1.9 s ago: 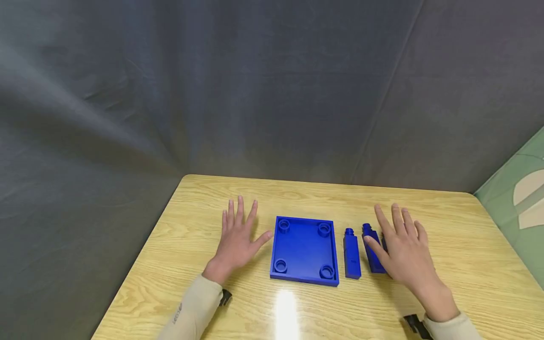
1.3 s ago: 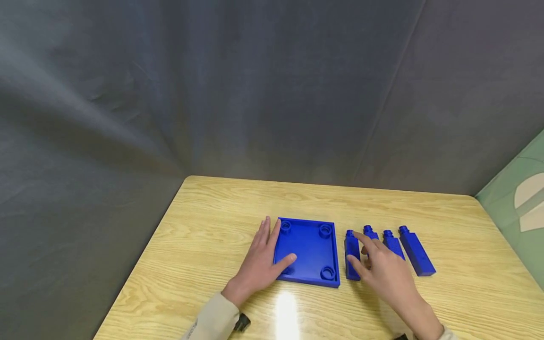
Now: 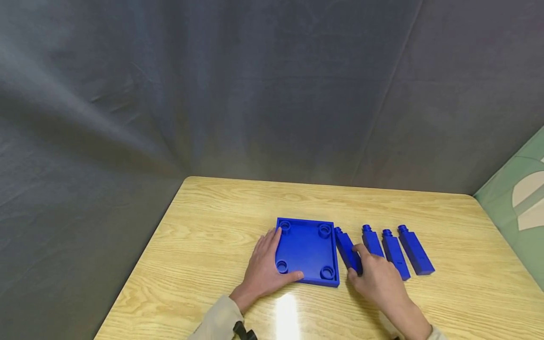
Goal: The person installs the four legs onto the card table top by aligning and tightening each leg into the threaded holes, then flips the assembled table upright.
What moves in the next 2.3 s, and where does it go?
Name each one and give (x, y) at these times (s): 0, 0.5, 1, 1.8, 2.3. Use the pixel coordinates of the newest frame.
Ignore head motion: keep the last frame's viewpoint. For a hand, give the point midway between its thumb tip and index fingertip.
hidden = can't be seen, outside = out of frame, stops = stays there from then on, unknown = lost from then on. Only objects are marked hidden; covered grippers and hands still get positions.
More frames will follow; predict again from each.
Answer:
blue square table leg: (348, 251) (355, 245) (358, 240) (358, 236) (337, 220)
right hand: (358, 260) (369, 243) (372, 231) (368, 226) (346, 208)

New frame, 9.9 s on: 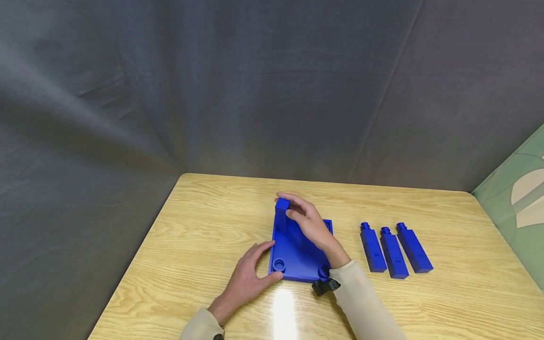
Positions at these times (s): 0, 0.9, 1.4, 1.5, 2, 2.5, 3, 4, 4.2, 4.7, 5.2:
right hand: (288, 203) (288, 205) (288, 205) (289, 203) (302, 193) (327, 202) (361, 214) (378, 242) (374, 249) (376, 253) (372, 254)

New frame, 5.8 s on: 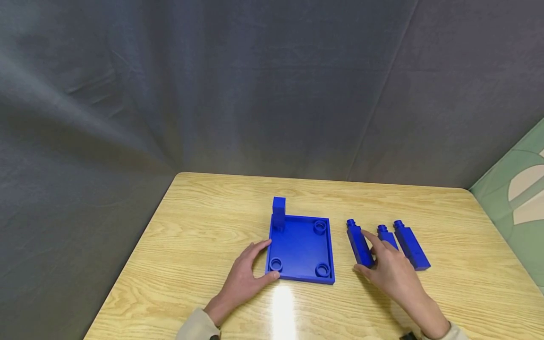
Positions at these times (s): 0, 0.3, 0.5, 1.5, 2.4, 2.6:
blue square table leg: (360, 245) (360, 245) (360, 245) (368, 234) (361, 231) (347, 221)
right hand: (364, 251) (366, 252) (368, 250) (387, 231) (375, 215) (363, 208)

